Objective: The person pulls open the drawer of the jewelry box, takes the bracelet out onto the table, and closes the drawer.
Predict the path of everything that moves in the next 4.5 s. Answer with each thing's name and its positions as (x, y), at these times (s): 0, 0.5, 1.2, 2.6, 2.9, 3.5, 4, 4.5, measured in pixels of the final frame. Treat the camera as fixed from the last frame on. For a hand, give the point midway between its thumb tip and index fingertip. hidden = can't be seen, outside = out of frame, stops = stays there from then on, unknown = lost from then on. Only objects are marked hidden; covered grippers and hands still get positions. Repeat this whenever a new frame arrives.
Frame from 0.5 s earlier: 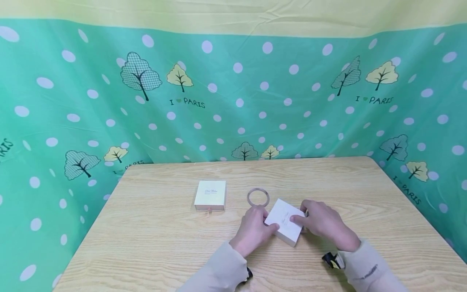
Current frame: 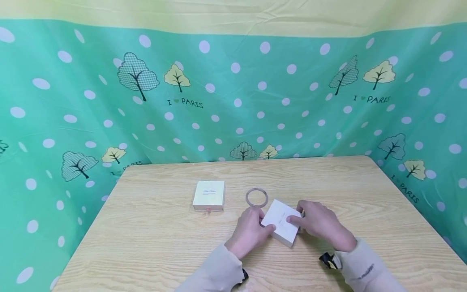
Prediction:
white jewelry box with sliding drawer: (282, 222) (280, 223) (276, 224) (270, 226) (268, 226) (265, 227) (261, 228) (259, 227)
left hand: (267, 227) (265, 228) (261, 230) (255, 233) (253, 233) (250, 234) (247, 234) (244, 235)
right hand: (291, 220) (288, 221) (285, 222) (278, 223) (277, 223) (273, 223) (270, 223) (267, 223)

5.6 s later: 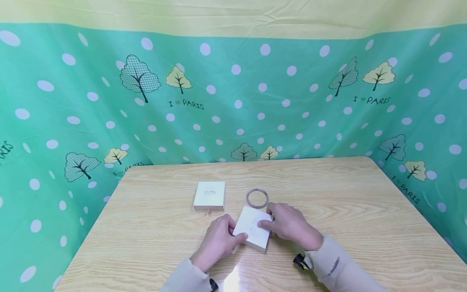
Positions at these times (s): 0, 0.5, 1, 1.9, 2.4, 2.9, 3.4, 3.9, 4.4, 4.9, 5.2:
white jewelry box with sliding drawer: (252, 228) (249, 229) (246, 229) (242, 229) (240, 230) (238, 230) (235, 230) (231, 231) (228, 231) (225, 232) (223, 232)
left hand: (238, 236) (235, 237) (232, 237) (228, 238) (226, 238) unknown
right hand: (261, 223) (257, 223) (254, 223) (250, 222) (247, 223) (245, 223) (242, 224) (238, 225) (235, 225) (232, 225) (230, 224)

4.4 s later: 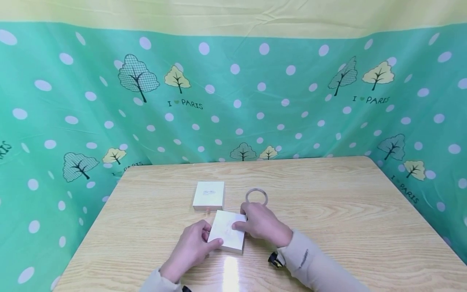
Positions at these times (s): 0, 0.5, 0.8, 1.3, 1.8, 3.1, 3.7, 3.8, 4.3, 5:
white jewelry box with sliding drawer: (227, 231) (224, 232) (222, 232) (219, 232) (217, 232) (208, 230) (205, 230) stops
left hand: (214, 239) (211, 240) (209, 241) (205, 241) (203, 242) (194, 241) (191, 241) stops
right hand: (234, 225) (231, 225) (229, 224) (227, 226) (225, 227) (216, 226) (213, 226) stops

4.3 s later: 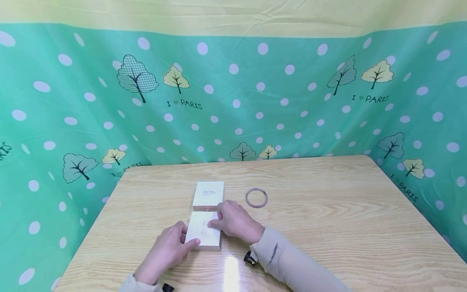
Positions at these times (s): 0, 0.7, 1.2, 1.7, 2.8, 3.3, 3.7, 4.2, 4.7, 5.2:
left hand: (190, 241) (189, 241) (188, 240) (190, 231) (189, 237) stops
right hand: (211, 226) (211, 226) (216, 218) (219, 227) (221, 232) stops

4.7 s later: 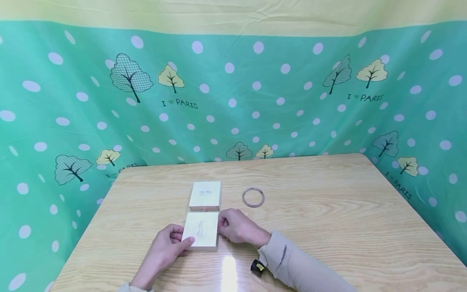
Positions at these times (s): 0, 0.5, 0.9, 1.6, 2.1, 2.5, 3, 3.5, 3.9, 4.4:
right hand: (218, 232) (219, 232) (220, 232) (220, 231) (222, 231) (224, 231) (226, 231) (228, 232) (230, 231) (232, 232)

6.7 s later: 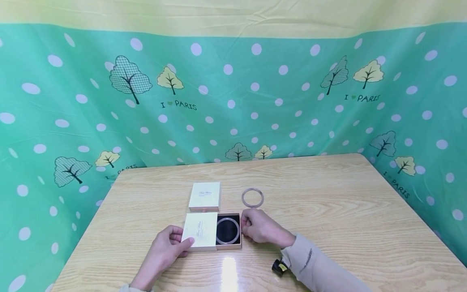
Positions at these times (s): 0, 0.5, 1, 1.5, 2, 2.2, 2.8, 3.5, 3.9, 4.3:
right hand: (243, 231) (245, 231) (247, 231) (247, 232) (247, 231) (246, 230) (239, 218) (231, 225) (226, 225) (222, 224)

